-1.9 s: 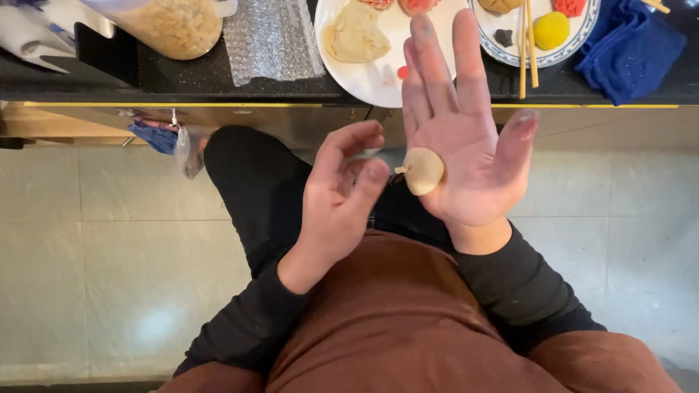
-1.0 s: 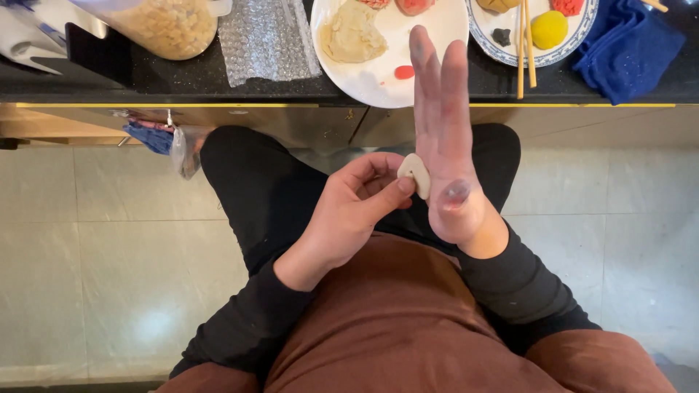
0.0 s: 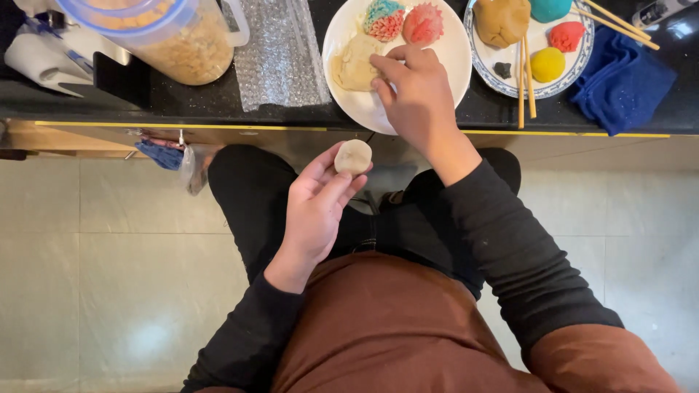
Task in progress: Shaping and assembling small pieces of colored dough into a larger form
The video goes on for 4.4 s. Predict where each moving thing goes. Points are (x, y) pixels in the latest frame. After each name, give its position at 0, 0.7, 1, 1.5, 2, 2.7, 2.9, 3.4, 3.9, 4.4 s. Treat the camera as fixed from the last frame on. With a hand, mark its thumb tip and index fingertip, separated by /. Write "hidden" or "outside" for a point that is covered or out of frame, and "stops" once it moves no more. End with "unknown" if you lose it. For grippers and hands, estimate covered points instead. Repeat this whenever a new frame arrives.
small cream dough disc: (353, 157) (342, 147) (356, 141) (354, 141) (358, 124) hidden hidden hidden hidden hidden
left hand: (348, 172)/(346, 146) (317, 159)/(332, 138) (339, 157)/(345, 135) (343, 137)/(348, 122) (344, 128)/(355, 111) (339, 128)/(400, 113) (399, 155)/(379, 119) (461, 186)/(472, 198) (408, 158)/(434, 199) (287, 104)/(355, 69)
right hand: (378, 81)/(375, 56) (382, 83)/(378, 72) (360, 153)/(353, 146) (378, 138)/(369, 126) (367, 141)/(362, 125) (384, 92)/(371, 113) (396, 79)/(380, 98) (396, 65)/(378, 74) (393, 85)/(370, 80) (330, 167)/(318, 146)

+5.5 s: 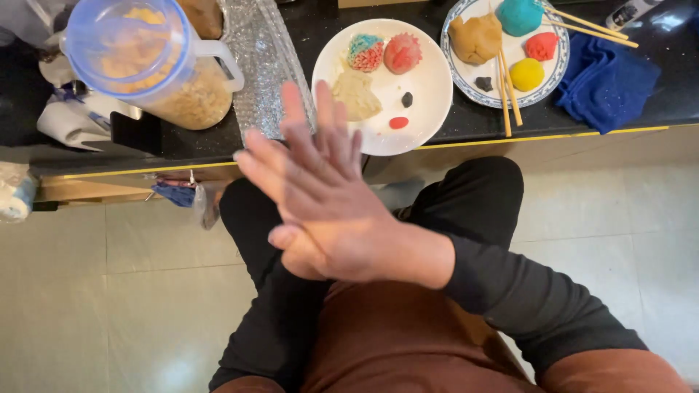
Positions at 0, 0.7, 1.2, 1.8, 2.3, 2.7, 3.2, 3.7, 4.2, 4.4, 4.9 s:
left hand: (278, 149)/(305, 102) (282, 137)/(335, 96) (308, 157)/(330, 102) (250, 164)/(293, 108) (294, 210)/(312, 151) (271, 173)/(320, 123) (310, 172)/(356, 125) (301, 185)/(336, 132) (284, 154)/(335, 116) (288, 157)/(332, 121) (311, 164)/(319, 127)
right hand: (272, 234)/(244, 153) (473, 72)/(423, 38) (304, 224)/(285, 152) (323, 210)/(314, 131) (245, 304)/(202, 210) (298, 205)/(299, 118) (290, 291)/(259, 218) (334, 242)/(327, 145) (363, 167)/(357, 130) (345, 219)/(332, 185) (347, 231)/(335, 186)

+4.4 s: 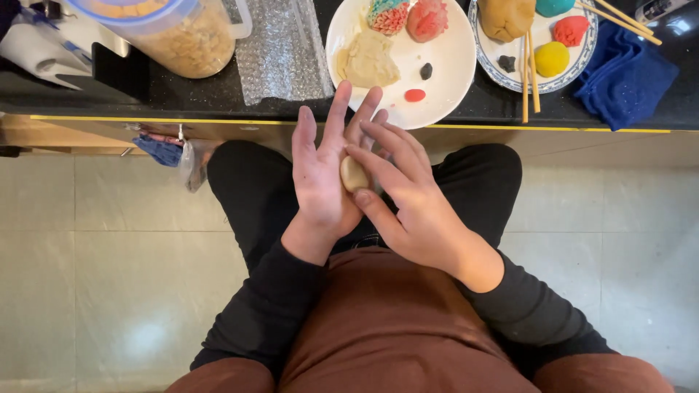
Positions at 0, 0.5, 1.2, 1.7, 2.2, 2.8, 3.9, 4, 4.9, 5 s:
small cream dough disc: (354, 174) (356, 183) (407, 159) (397, 157) (380, 162) (362, 151) (387, 156) (382, 153) (389, 150) (398, 151)
left hand: (303, 115)/(351, 81) (330, 125)/(336, 86) (397, 177)/(395, 147) (385, 158)/(386, 141) (373, 159)/(369, 143) (359, 157)/(363, 131) (383, 152)/(378, 135) (375, 147)/(369, 129) (399, 166)/(378, 128) (405, 188)/(388, 129)
right hand: (359, 189)/(350, 151) (359, 203)/(353, 153) (408, 162)/(414, 147) (410, 160)/(405, 144) (450, 142)/(411, 131) (441, 152)/(435, 163) (405, 146)/(392, 138) (406, 152)/(400, 121) (406, 146)/(402, 134) (415, 148)/(407, 145)

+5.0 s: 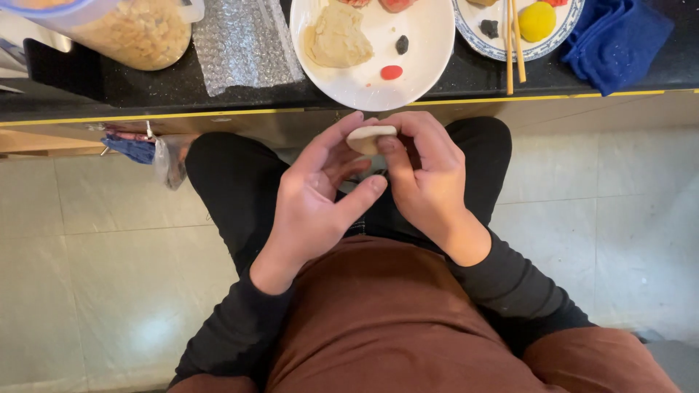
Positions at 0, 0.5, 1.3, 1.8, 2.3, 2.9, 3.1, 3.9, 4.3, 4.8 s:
small cream dough disc: (370, 139) (352, 153) (354, 153) (347, 154) (362, 153) (329, 138) (349, 116) (397, 62) stops
small red dough piece: (391, 72) (391, 72) (391, 72) (391, 72) (391, 72) (390, 71) (395, 66) (446, 54) (416, 55) (403, 64)
left hand: (380, 180)/(357, 116) (352, 147)/(349, 140) (354, 154)/(357, 145) (339, 145)/(340, 142) (359, 159)/(358, 136) (327, 151)/(321, 126) (344, 125)/(339, 106) (381, 61)/(373, 37) (353, 60)/(365, 15) (393, 85)/(391, 80)
right hand: (388, 135)/(380, 131) (375, 145)/(371, 115) (364, 142)/(360, 138) (383, 142)/(373, 101) (371, 149)/(366, 137) (391, 73)/(389, 63) (395, 73)/(395, 63) (452, 52)/(451, 39) (419, 58)/(412, 52) (414, 66)/(403, 62)

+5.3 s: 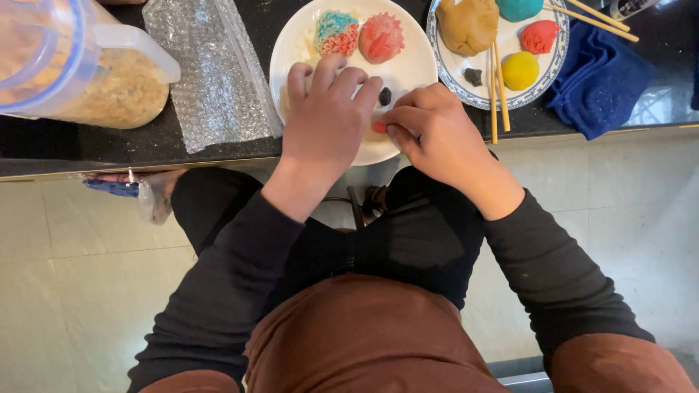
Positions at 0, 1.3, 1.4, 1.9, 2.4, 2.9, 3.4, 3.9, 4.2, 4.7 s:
small black dough ball: (386, 96) (391, 113) (390, 115) (416, 139) (412, 148) (408, 158) (368, 154) (357, 171) hidden hidden
irregular black dough lump: (473, 76) (470, 79) (467, 77) (430, 141) (429, 148) (428, 155) (460, 108) (482, 76) stops
left hand: (356, 93)/(368, 93) (390, 130)/(394, 95) (395, 129)/(393, 100) (414, 143)/(409, 122) (411, 162)/(409, 141) (395, 154)/(401, 134) (352, 150)/(373, 136) (345, 162)/(359, 157) (332, 166)/(355, 149) (328, 213)/(344, 176)
right hand: (389, 126)/(380, 121) (471, 83)/(473, 76) (472, 83)/(472, 72) (420, 147)/(438, 134) (424, 177)/(425, 168) (425, 162)/(435, 151) (484, 77)/(483, 74) (405, 170)/(403, 151) (355, 194)/(354, 178) (302, 250)/(288, 152)

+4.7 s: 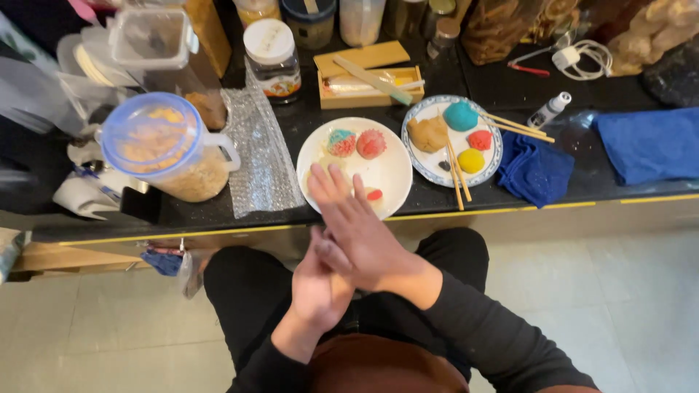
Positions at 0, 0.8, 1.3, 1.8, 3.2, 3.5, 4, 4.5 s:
small black dough ball: hidden hidden (323, 251) hidden (364, 188) (353, 182) (354, 188) (358, 183)
left hand: (332, 243)/(344, 221) (296, 234)/(318, 217) (286, 206)/(328, 180) (267, 252)/(285, 193) (323, 217)/(324, 204) (330, 222)/(328, 209) (353, 213)/(350, 201) (362, 204)/(360, 190)
right hand: (312, 248)/(307, 186) (281, 264)/(278, 189) (339, 219)/(326, 162) (275, 255)/(281, 185) (367, 188)/(363, 183) (357, 178)/(359, 180) (358, 183)/(361, 188) (368, 184)/(365, 179)

